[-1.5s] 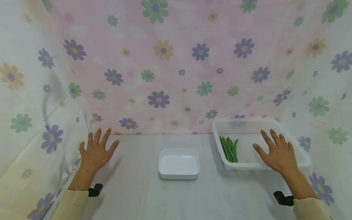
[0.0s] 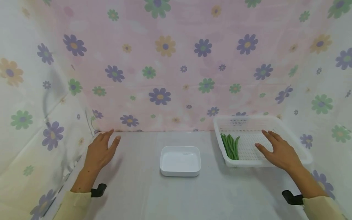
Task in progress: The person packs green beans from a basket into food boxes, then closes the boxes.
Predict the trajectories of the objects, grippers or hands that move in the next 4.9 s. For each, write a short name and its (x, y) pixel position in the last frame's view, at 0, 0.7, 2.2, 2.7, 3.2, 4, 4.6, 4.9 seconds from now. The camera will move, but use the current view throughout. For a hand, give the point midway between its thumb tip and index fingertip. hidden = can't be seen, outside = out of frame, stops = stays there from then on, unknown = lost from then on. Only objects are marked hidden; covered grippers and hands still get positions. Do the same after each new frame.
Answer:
left hand: (112, 134) (133, 142) (159, 155) stops
right hand: (256, 138) (254, 139) (234, 132) (228, 138) (227, 141) stops

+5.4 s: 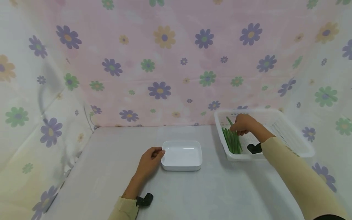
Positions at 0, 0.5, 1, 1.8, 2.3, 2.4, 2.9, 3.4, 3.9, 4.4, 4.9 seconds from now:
green bean: (235, 131) (233, 123) (219, 126) (192, 138) (186, 144) (185, 145) (182, 151) (182, 153) (183, 154) (182, 158) (182, 158)
right hand: (230, 132) (229, 123) (215, 126) (188, 139) (182, 144) (182, 146) (179, 152) (178, 153) (180, 153) (188, 142) (211, 130)

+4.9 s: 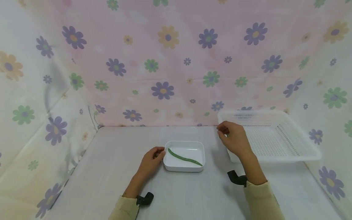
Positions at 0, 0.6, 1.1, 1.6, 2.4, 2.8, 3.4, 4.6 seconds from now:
green bean: hidden hidden hidden hidden (238, 133) (234, 129) (215, 132) (188, 147)
right hand: (214, 131) (226, 134) (226, 142) (226, 143) (234, 134) (231, 130) (213, 133) (185, 150)

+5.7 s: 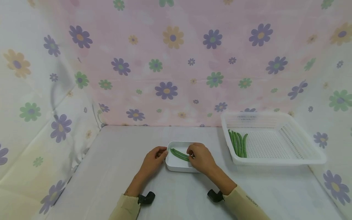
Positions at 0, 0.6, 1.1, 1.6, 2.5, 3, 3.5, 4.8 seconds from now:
right hand: (185, 155) (194, 145) (214, 134) (231, 133) (240, 143) (241, 146) (239, 144) (240, 147)

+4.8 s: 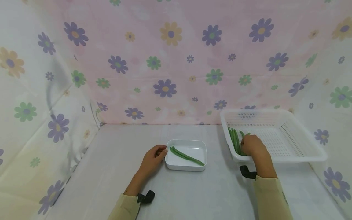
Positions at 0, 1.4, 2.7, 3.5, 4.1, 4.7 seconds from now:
green bean: (244, 139) (247, 140) (220, 129) (193, 144) (188, 150) (188, 154)
right hand: (240, 145) (241, 144) (218, 135) (191, 149) (184, 153) (184, 156)

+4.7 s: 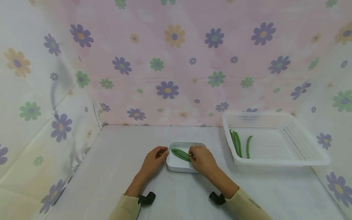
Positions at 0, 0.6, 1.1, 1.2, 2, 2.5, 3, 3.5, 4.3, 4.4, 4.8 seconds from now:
green bean: (247, 147) (247, 147) (247, 147) (247, 147) (247, 147) (247, 147) (247, 147) (248, 144) (245, 139) (245, 137) (241, 133)
right hand: (186, 157) (203, 142) (227, 132) (230, 132) (244, 139) (243, 146) (242, 148) (243, 144) (242, 137) (241, 136) (237, 132)

